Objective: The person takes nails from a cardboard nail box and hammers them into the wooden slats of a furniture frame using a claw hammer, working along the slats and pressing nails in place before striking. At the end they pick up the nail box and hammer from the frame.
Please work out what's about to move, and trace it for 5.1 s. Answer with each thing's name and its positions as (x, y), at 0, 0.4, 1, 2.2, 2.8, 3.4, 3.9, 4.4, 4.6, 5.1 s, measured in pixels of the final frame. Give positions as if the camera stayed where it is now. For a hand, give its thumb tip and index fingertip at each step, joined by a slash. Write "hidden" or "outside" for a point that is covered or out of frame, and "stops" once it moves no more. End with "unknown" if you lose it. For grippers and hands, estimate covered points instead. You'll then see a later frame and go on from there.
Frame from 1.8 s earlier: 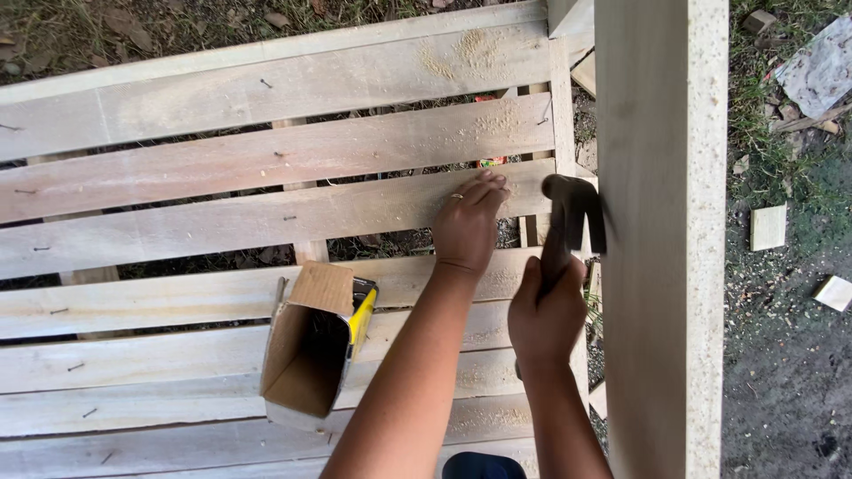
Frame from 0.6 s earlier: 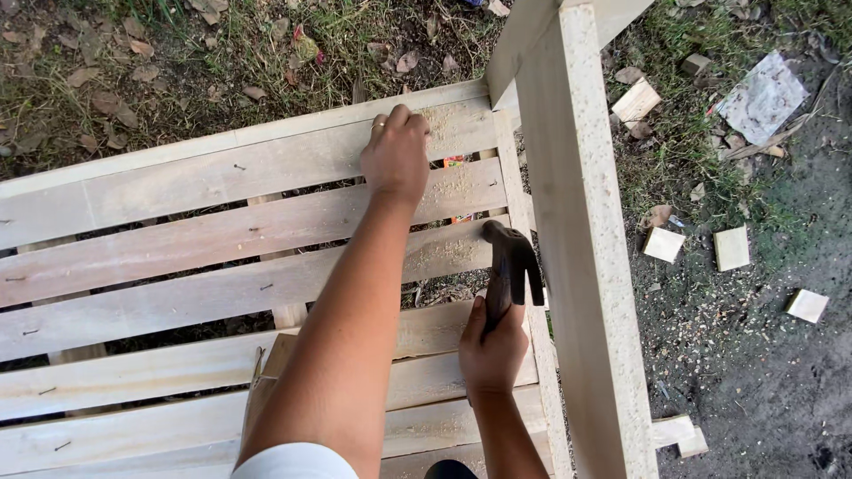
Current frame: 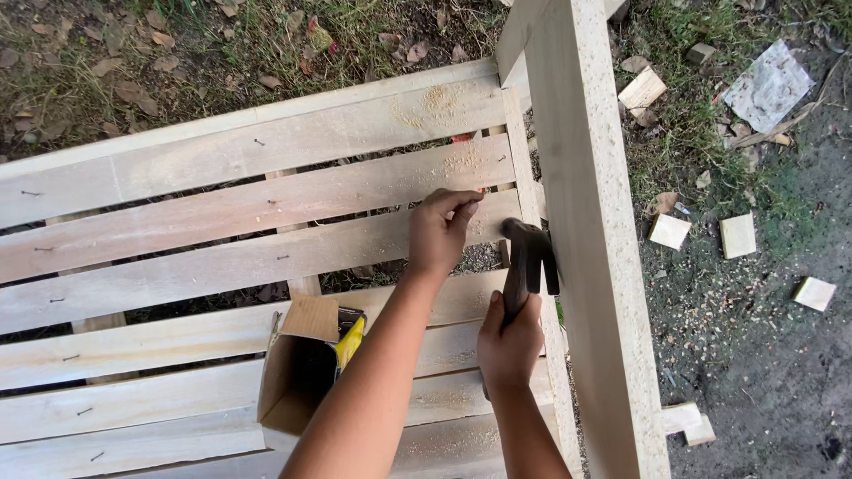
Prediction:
claw hammer: (523, 269) (524, 279) (525, 279) (546, 257) (537, 266) (511, 389) (521, 333) (540, 354) (533, 359) (527, 359)
yellow cardboard nail box: (307, 369) (307, 369) (307, 369) (307, 369) (307, 369) (313, 343) (307, 364) stops
steel nail: (481, 194) (509, 209) stops
steel nail: hidden hidden hidden hidden hidden hidden (437, 358) (483, 268) (513, 264) (515, 266)
left hand: (477, 205)/(480, 194) (510, 209)/(506, 205) (510, 207)/(508, 206) (425, 275)/(433, 260) (343, 334)/(352, 329) (329, 357)/(329, 348) (440, 363)/(436, 350) (481, 272)/(486, 266) (511, 260)/(511, 256) (511, 259)/(516, 258)
right hand: (498, 293)/(509, 300) (500, 306)/(510, 312) (499, 307)/(509, 313) (512, 287)/(541, 276) (507, 299)/(529, 300) (482, 413)/(484, 427) (500, 358)/(515, 364) (515, 382)/(524, 385) (510, 383)/(527, 377) (504, 385)/(516, 384)

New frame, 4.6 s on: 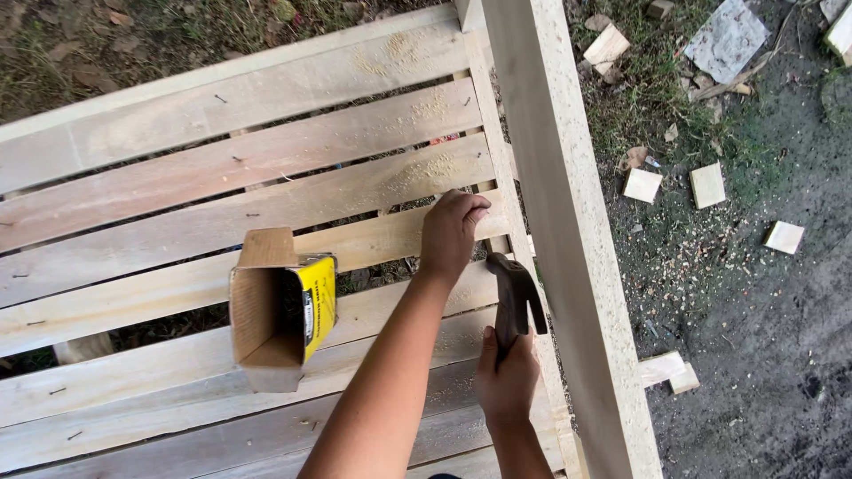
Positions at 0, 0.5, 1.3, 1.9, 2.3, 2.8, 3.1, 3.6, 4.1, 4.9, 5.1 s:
claw hammer: (513, 303) (507, 307) (518, 303) (517, 254) (531, 280) (526, 257) (522, 251) (524, 271) (523, 247) (496, 338) (488, 356)
left hand: (484, 206)/(484, 202) (484, 206)/(489, 206) (493, 213)/(494, 195) (488, 215)/(488, 194) (482, 214)/(476, 189) (500, 215)/(495, 210) (499, 216)/(492, 214) (480, 222)/(483, 214) (463, 239)/(479, 219) (316, 294)/(323, 291) (325, 276)/(328, 277)
right hand: (490, 328)/(507, 322) (486, 333)/(498, 332) (494, 331)/(508, 326) (492, 287)/(516, 280) (501, 311)/(526, 291) (500, 291)/(531, 276) (496, 283)/(519, 283) (499, 301)/(526, 276) (495, 279)/(519, 271) (468, 365)/(471, 383) (464, 381)/(467, 395)

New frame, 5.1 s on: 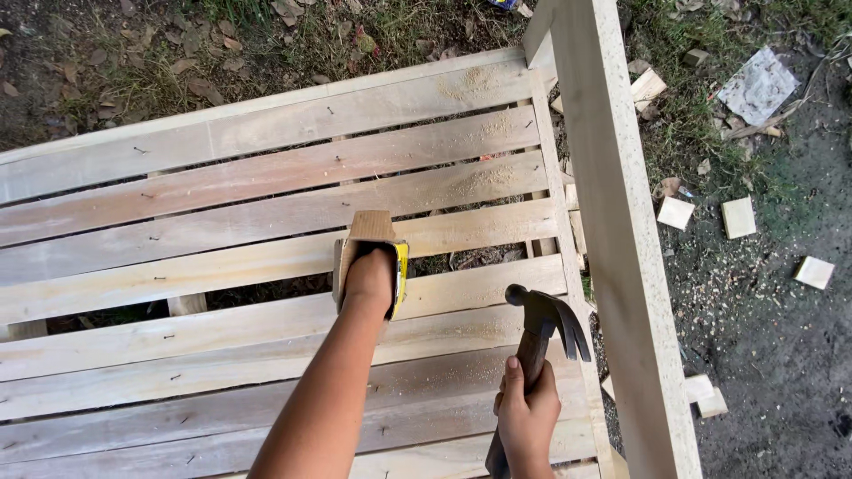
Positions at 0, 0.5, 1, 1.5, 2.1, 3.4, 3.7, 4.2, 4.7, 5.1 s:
claw hammer: (535, 339) (548, 365) (559, 361) (563, 365) (578, 335) (584, 373) (573, 382) (573, 391) (566, 400) (565, 401)
yellow cardboard nail box: (371, 262) (371, 262) (371, 262) (371, 262) (371, 262) (398, 281) (453, 303) (445, 293) (452, 313) (452, 313)
steel nail: hidden (406, 294) (539, 277) (551, 272) stops
left hand: (388, 265)/(389, 267) (410, 302)/(409, 291) (538, 277)/(538, 270) (553, 273)/(547, 271) (556, 278)/(550, 275) (412, 303)/(406, 283) (442, 299)/(445, 294) (433, 277)/(433, 270) (416, 292)/(417, 292) (438, 307)/(429, 283)
right hand: (513, 358)/(514, 373) (524, 385)/(525, 403) (542, 380)/(552, 385) (542, 386)/(555, 371) (553, 360)/(574, 356) (557, 395)/(569, 396) (547, 403)/(557, 406) (548, 412)/(554, 425) (545, 423)/(551, 425) (544, 424)/(551, 430)

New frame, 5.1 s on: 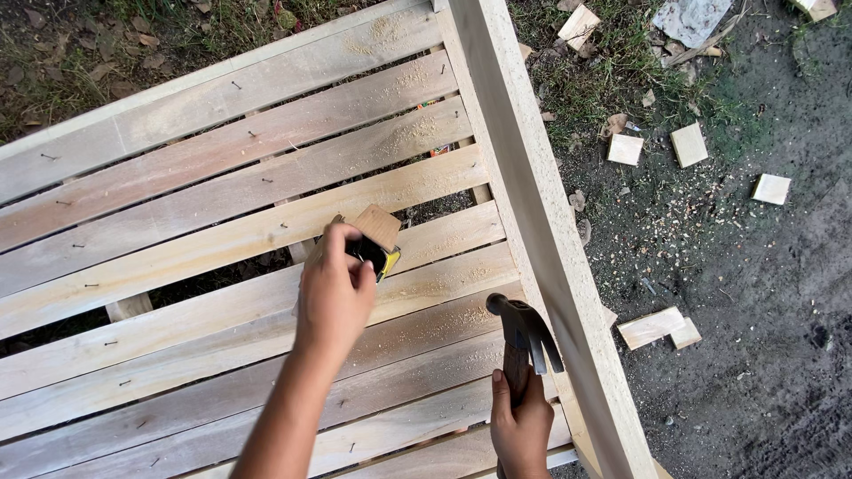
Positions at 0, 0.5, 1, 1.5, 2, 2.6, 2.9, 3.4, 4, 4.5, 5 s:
claw hammer: (519, 346) (514, 312) (526, 331) (528, 338) (530, 319) (531, 315) (528, 306) (543, 332) (512, 353) (536, 365) (533, 359)
steel nail: hidden (461, 275) (494, 258) (502, 263) (508, 267) (506, 268) hidden hidden hidden hidden hidden
steel nail: hidden hidden hidden hidden hidden hidden hidden hidden hidden (431, 306) (492, 312)
left hand: (367, 267)/(356, 245) (460, 275)/(457, 270) (494, 257)/(494, 254) (501, 260)/(500, 258) (506, 268)/(506, 263) (504, 263)/(502, 259) (481, 269)/(485, 252) (416, 285)/(422, 279) (363, 262)/(368, 261) (425, 313)/(423, 309) (489, 320)/(492, 314)
right hand: (500, 371)/(509, 377) (498, 338)/(511, 343) (509, 355)/(519, 360) (511, 364)/(521, 369) (507, 344)/(528, 336) (506, 342)/(523, 332) (504, 338)/(523, 336) (509, 350)/(526, 351) (491, 383)/(505, 372) (514, 389)/(532, 384) (515, 382)/(530, 387)

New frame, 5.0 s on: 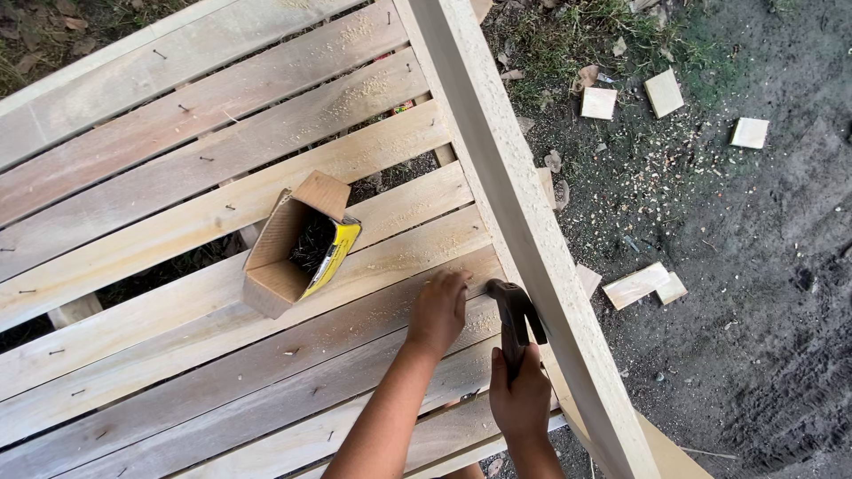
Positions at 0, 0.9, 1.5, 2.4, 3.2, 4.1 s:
claw hammer: (514, 326) (523, 351) (519, 337) (513, 311) (444, 382) (533, 384)
steel nail: (467, 282) (488, 264) (491, 268) hidden hidden hidden
left hand: (465, 290)/(468, 284) (484, 263)/(485, 265) (490, 269)/(489, 268) (461, 284)/(465, 283) (320, 232)/(322, 233) (465, 323)/(467, 314)
right hand: (497, 351)/(513, 356) (503, 377)/(524, 374) (499, 366)/(518, 358) (490, 341)/(509, 345) (425, 412)/(442, 409) (512, 407)/(525, 412)

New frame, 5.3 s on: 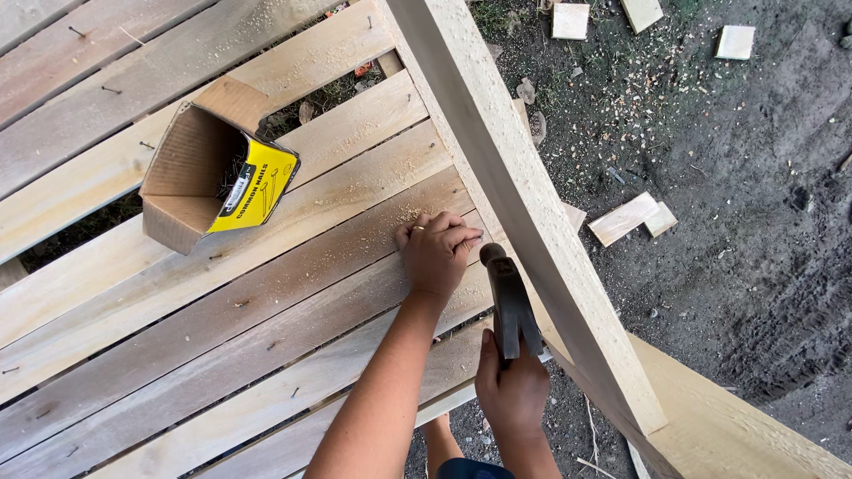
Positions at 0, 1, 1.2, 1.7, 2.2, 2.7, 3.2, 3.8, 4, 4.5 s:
claw hammer: (509, 301) (523, 324) (499, 326) (480, 340) (506, 343) (530, 358) (531, 360) (529, 345) stops
yellow cardboard nail box: (217, 168) (217, 168) (253, 159) (304, 209) (335, 256) stops
left hand: (480, 235)/(477, 235) (260, 187)/(259, 177) (257, 166)/(263, 154) (334, 211)/(337, 200) (352, 263)/(353, 250) (494, 275)/(494, 268) (495, 272)/(493, 273) (499, 275)/(497, 275) (499, 275)/(498, 275) (477, 280)/(470, 281)
right hand: (484, 333)/(500, 329) (486, 349)/(512, 339) (467, 353)/(486, 344) (453, 370)/(472, 365) (478, 371)/(494, 378) (507, 384)/(521, 400) (509, 386)/(524, 397) (504, 369)/(513, 366) (501, 367)/(521, 363) (500, 359)/(521, 350)

